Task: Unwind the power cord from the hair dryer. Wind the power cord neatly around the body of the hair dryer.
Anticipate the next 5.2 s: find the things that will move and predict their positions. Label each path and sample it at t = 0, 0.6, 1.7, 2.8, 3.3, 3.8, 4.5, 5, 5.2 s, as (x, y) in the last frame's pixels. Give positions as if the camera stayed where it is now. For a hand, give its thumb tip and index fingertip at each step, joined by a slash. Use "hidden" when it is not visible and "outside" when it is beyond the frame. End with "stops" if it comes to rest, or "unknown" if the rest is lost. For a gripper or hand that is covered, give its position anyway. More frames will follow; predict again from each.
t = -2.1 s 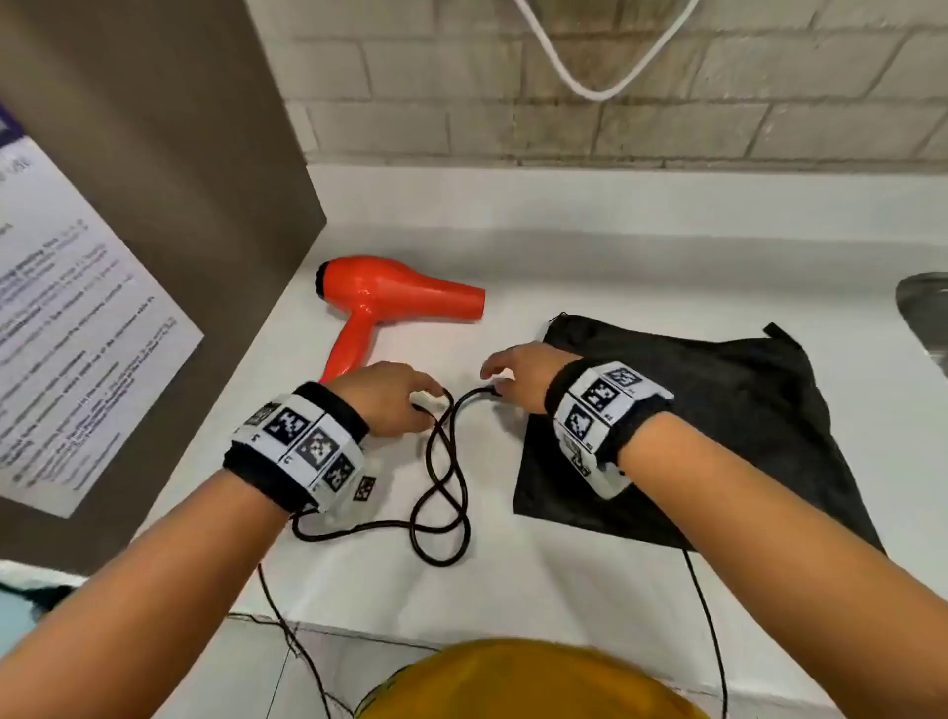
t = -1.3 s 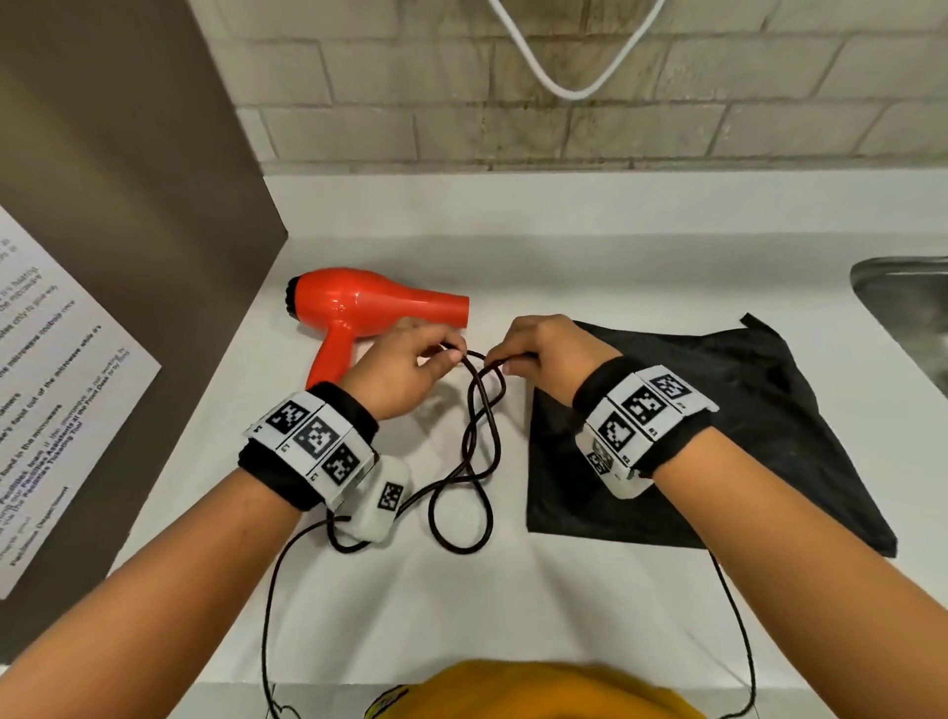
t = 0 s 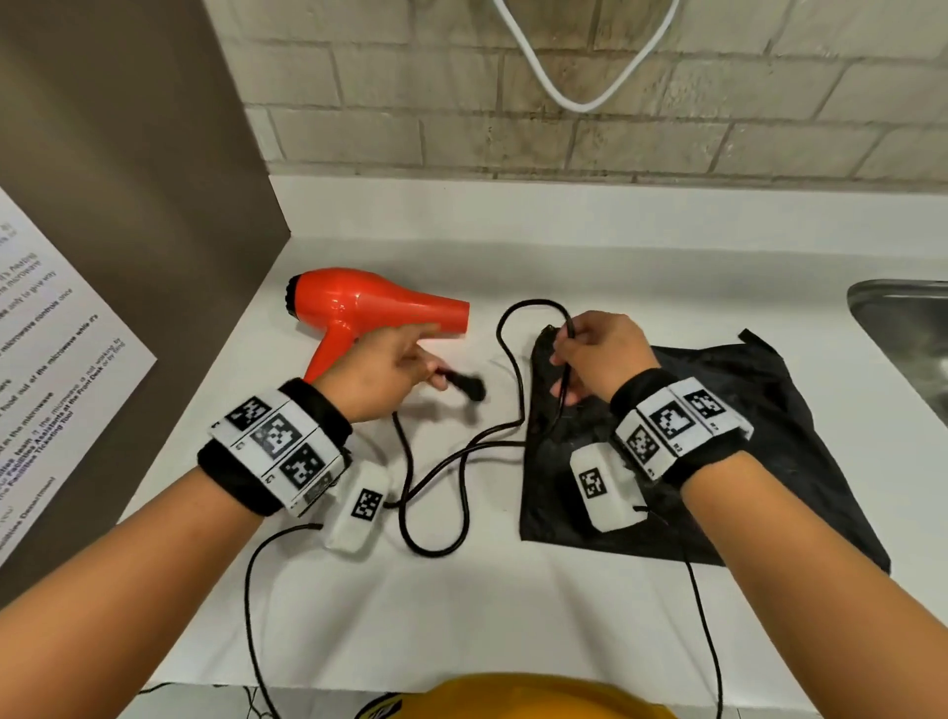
red hair dryer: (357, 304) (357, 304) (357, 304) (357, 304) (350, 310) (357, 291) (397, 349) (414, 334) (424, 333)
black power cord with plug: (486, 431) (467, 403) (519, 283) (502, 388) (526, 373) (536, 300) (552, 297) (567, 285) (470, 225)
left hand: (434, 358)/(447, 325) (401, 306)/(422, 275) (346, 197)/(351, 200) (435, 403)/(439, 381) (342, 428)/(363, 386) (385, 309)/(396, 317) (374, 193)/(421, 253) (440, 207)/(447, 187) (420, 208)/(449, 195)
right hand: (561, 341)/(558, 344) (548, 330)/(551, 295) (544, 311)/(531, 325) (519, 386)/(517, 377) (415, 455)/(399, 443) (425, 353)/(419, 306) (403, 293)/(415, 261) (433, 277)/(430, 255) (478, 253)/(475, 264)

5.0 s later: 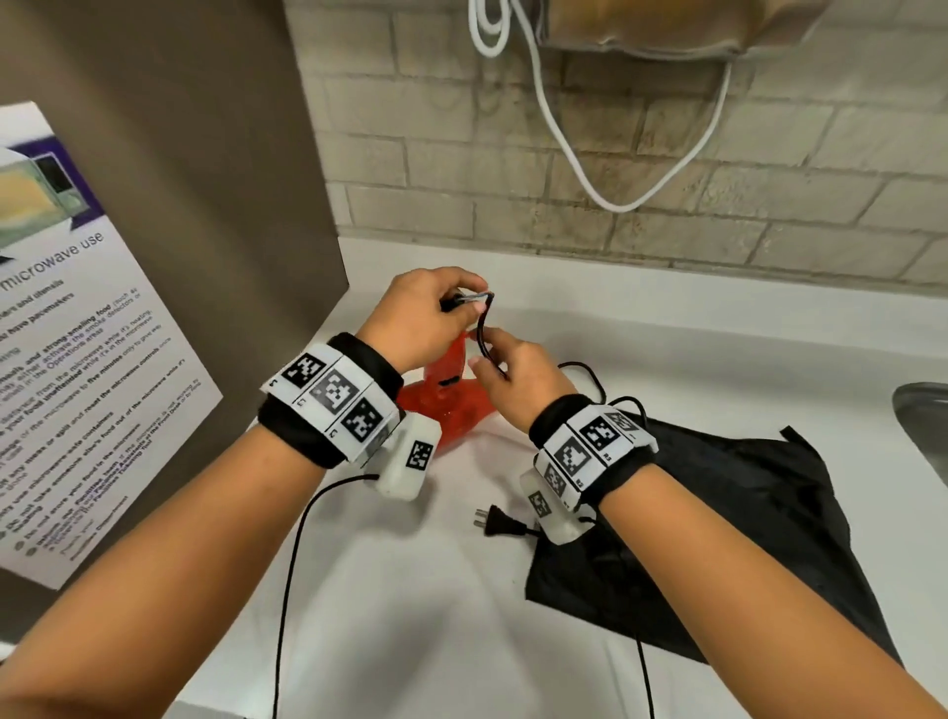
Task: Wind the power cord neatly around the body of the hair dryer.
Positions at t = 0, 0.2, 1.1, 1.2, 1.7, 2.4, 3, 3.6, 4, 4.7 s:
red hair dryer: (446, 405) (474, 406) (434, 381) (424, 376) (422, 370) (454, 394) (419, 377) (426, 375) (418, 371) (430, 380)
black power cord with plug: (590, 375) (505, 314) (513, 216) (506, 205) (522, 201) (461, 332) (501, 229) (485, 241) (498, 268) (490, 240)
left hand: (480, 299)/(488, 280) (463, 297)/(489, 286) (488, 218)/(501, 257) (480, 216)/(489, 246) (424, 172)/(442, 173) (463, 197)/(483, 179) (489, 188)/(531, 249) (466, 218)/(483, 242) (486, 198)/(491, 244) (445, 190)/(472, 201)
right hand: (468, 356)/(468, 333) (510, 340)/(507, 347) (512, 208)/(532, 201) (502, 201)/(527, 199) (570, 286)/(549, 300) (505, 379)/(480, 349) (531, 175)/(525, 183) (509, 216)/(492, 207) (505, 203)/(489, 220) (505, 298)/(493, 287)

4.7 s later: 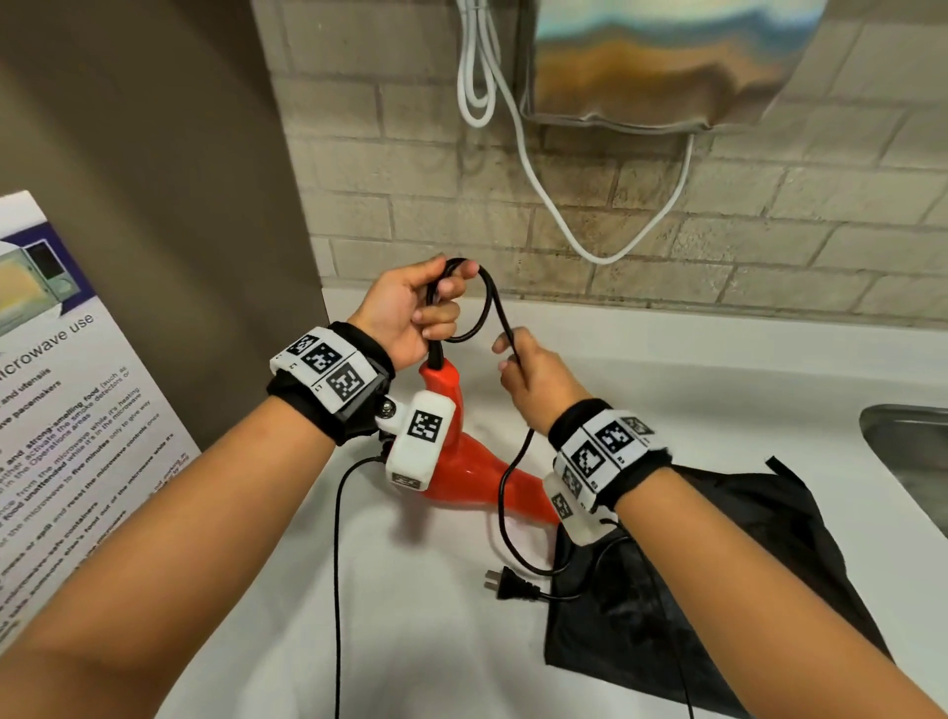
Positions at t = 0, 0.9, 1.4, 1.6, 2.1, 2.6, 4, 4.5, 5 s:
black power cord with plug: (490, 302) (465, 334) (475, 336) (491, 318) (500, 322) (487, 321) (468, 303) (475, 303) (490, 314)
left hand: (445, 257)/(475, 269) (477, 272)/(494, 262) (477, 251)/(535, 300) (483, 252)/(540, 334) (494, 273)/(504, 334) (483, 281)/(489, 323) (447, 254)/(448, 286) (445, 247)/(452, 286) (454, 248)/(459, 298)
right hand: (506, 355)/(493, 345) (511, 385)/(474, 347) (491, 347)/(485, 313) (491, 299)/(500, 262) (508, 286)/(494, 305) (501, 299)/(484, 287) (496, 329)/(490, 304) (523, 371)/(507, 356) (529, 554)/(538, 551)

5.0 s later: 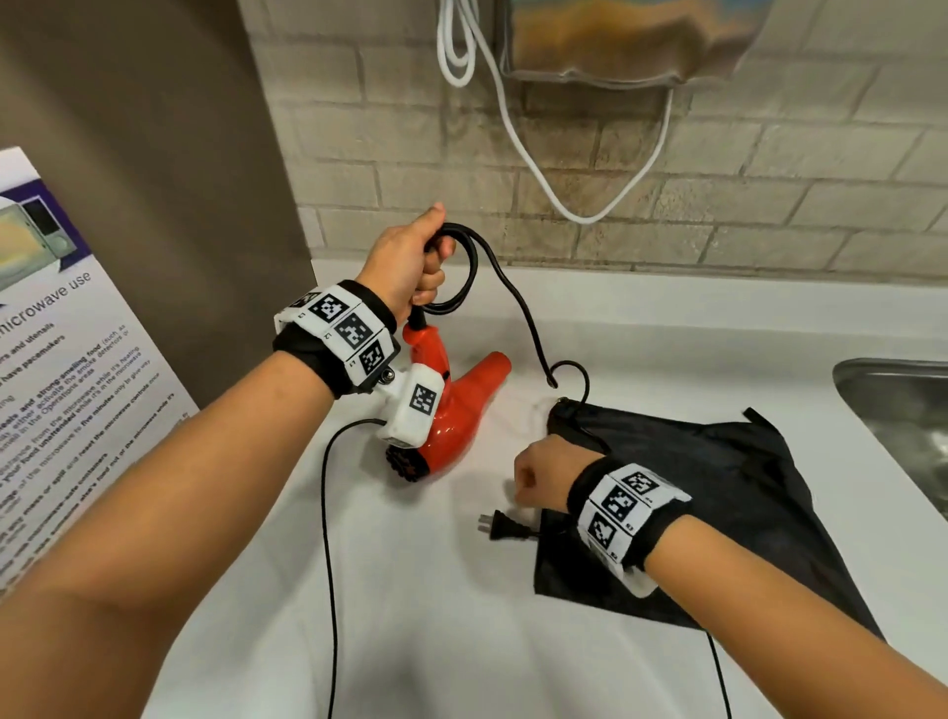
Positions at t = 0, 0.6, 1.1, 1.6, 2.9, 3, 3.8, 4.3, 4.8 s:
black power cord with plug: (474, 267) (469, 265) (469, 265) (470, 269) (479, 289) (480, 288) (484, 273) (473, 272) (476, 297)
left hand: (438, 202)/(444, 250) (427, 212)/(446, 259) (443, 209)/(453, 259) (445, 220)/(453, 265) (473, 230)/(475, 267) (474, 228)/(476, 269) (474, 225)/(479, 267) (465, 227)/(464, 260) (474, 247)/(466, 290)
right hand: (518, 496)/(526, 494) (501, 432)/(497, 425) (476, 311)/(473, 307) (474, 290)/(507, 261) (478, 257)/(481, 253) (483, 255)/(488, 255) (484, 286)/(491, 238) (467, 283)/(487, 223) (537, 253)/(473, 240)

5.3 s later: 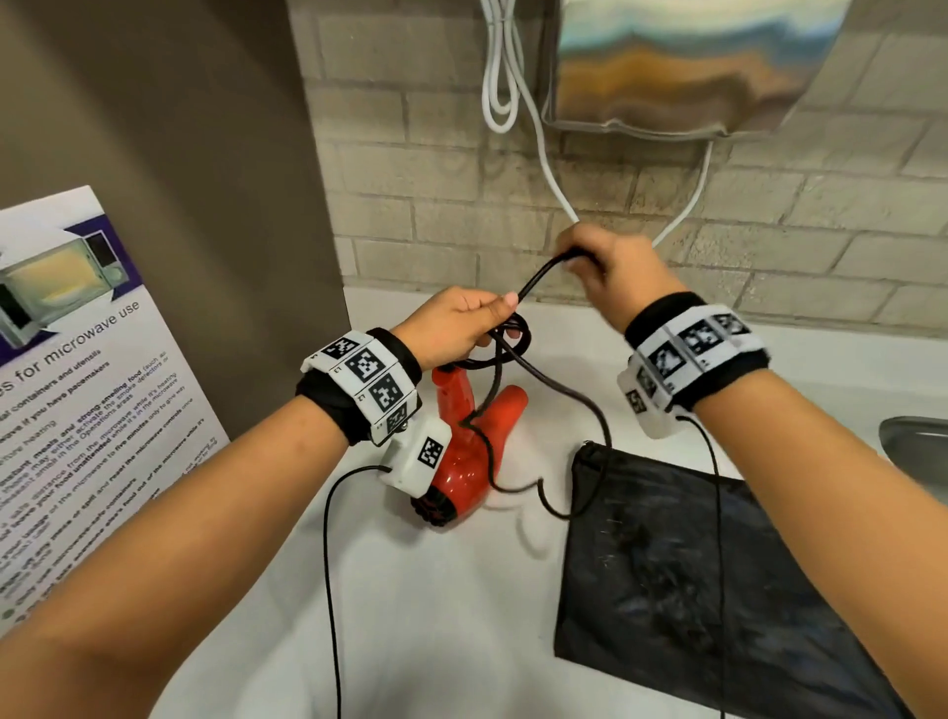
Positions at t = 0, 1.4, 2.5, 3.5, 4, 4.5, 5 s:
red hair dryer: (465, 457) (456, 457) (444, 449) stops
black power cord with plug: (505, 340) (513, 338) (493, 328) (485, 328) (467, 322) (470, 324) (474, 329)
left hand: (512, 293)/(514, 333) (512, 292)/(510, 338) (464, 276)/(438, 302) (454, 276)/(442, 304) (444, 254)/(420, 297) (452, 251)/(445, 297) (468, 288)/(455, 310)
right hand: (568, 260)/(555, 253) (627, 252)/(615, 252) (621, 306)/(605, 303) (522, 317)/(510, 324) (504, 290)/(482, 295) (466, 334)/(480, 300) (445, 348)/(453, 353)

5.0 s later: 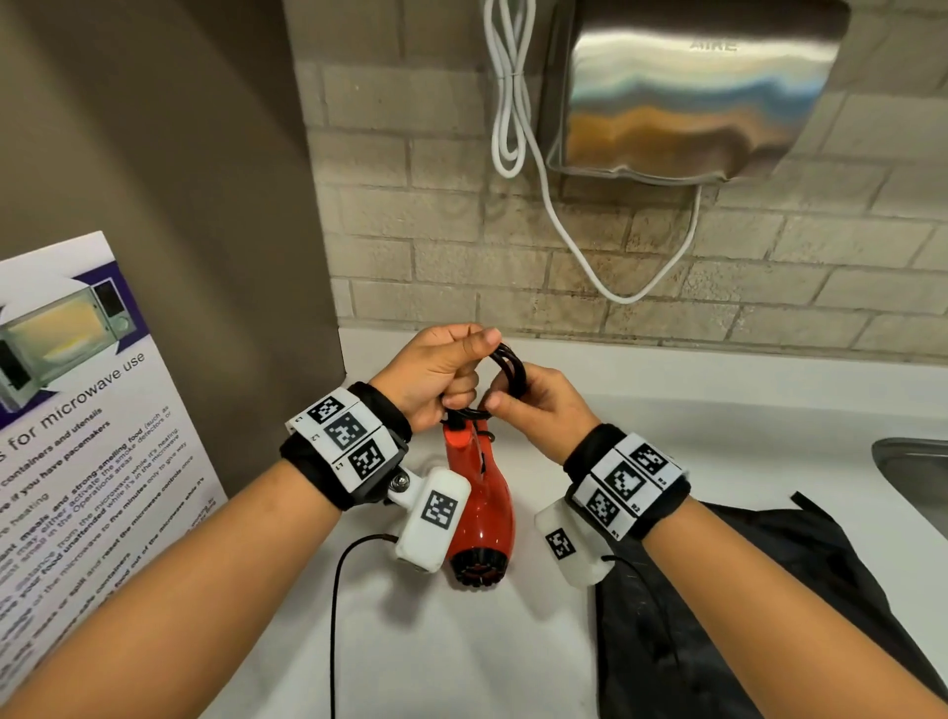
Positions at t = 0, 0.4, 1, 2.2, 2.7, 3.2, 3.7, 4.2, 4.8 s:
red hair dryer: (483, 504) (476, 506) (474, 504) (478, 500) (485, 504) (488, 497) (495, 484) (494, 484) (498, 498)
black power cord with plug: (508, 371) (499, 374) (501, 367) (493, 359) (501, 375) (495, 387) (494, 394) (503, 378) (513, 374)
left hand: (502, 330)/(489, 352) (475, 320)/(491, 338) (492, 316)/(491, 357) (488, 313)/(477, 344) (491, 315)/(496, 345) (491, 320)/(498, 348) (504, 317)/(514, 344) (493, 309)/(504, 339) (500, 307)/(505, 330)
right hand: (477, 391)/(484, 396) (516, 323)/(507, 337) (517, 265)/(529, 263) (480, 407)/(484, 416) (477, 443)/(497, 449) (586, 426)/(580, 435) (583, 460)/(571, 436) (590, 369)/(578, 368) (534, 375)/(522, 377)

